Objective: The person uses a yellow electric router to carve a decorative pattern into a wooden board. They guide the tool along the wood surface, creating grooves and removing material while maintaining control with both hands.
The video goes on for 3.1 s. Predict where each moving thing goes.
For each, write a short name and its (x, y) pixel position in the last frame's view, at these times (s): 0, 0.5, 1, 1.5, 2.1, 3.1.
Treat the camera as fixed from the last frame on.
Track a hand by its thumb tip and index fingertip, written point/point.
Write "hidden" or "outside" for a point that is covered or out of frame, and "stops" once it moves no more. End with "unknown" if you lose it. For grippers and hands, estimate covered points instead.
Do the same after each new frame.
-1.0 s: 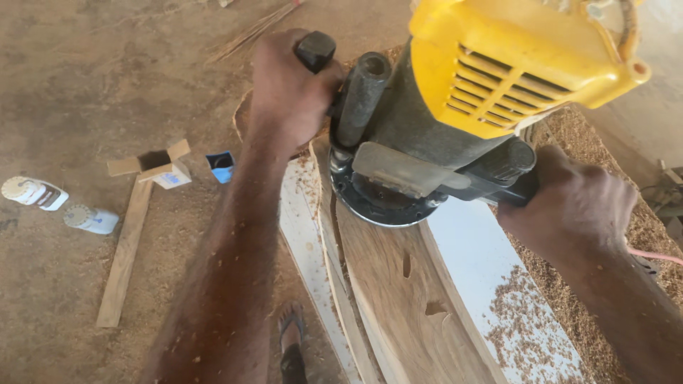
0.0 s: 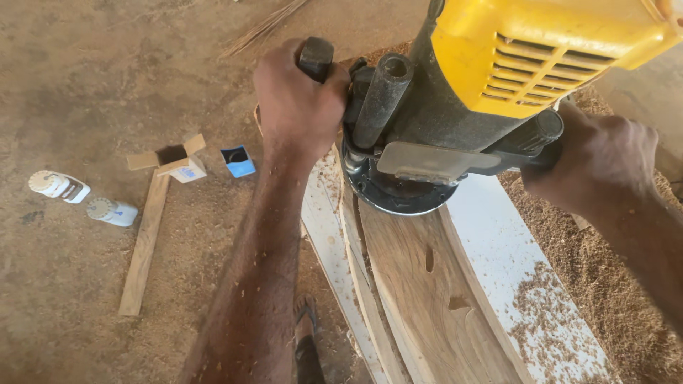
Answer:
yellow and black electric router: (478, 94) (463, 99) (455, 102) (439, 105) (430, 111) (419, 140)
left hand: (330, 70)/(324, 80) (317, 79)/(312, 95) (308, 83)/(306, 103) (294, 88)/(290, 105) (278, 99)/(275, 119) (260, 130)/(255, 145)
right hand: (540, 151)/(560, 140) (532, 144)/(550, 136) (522, 144)/(541, 135) (519, 144)/(540, 135) (510, 148)/(542, 149) (495, 159)/(503, 105)

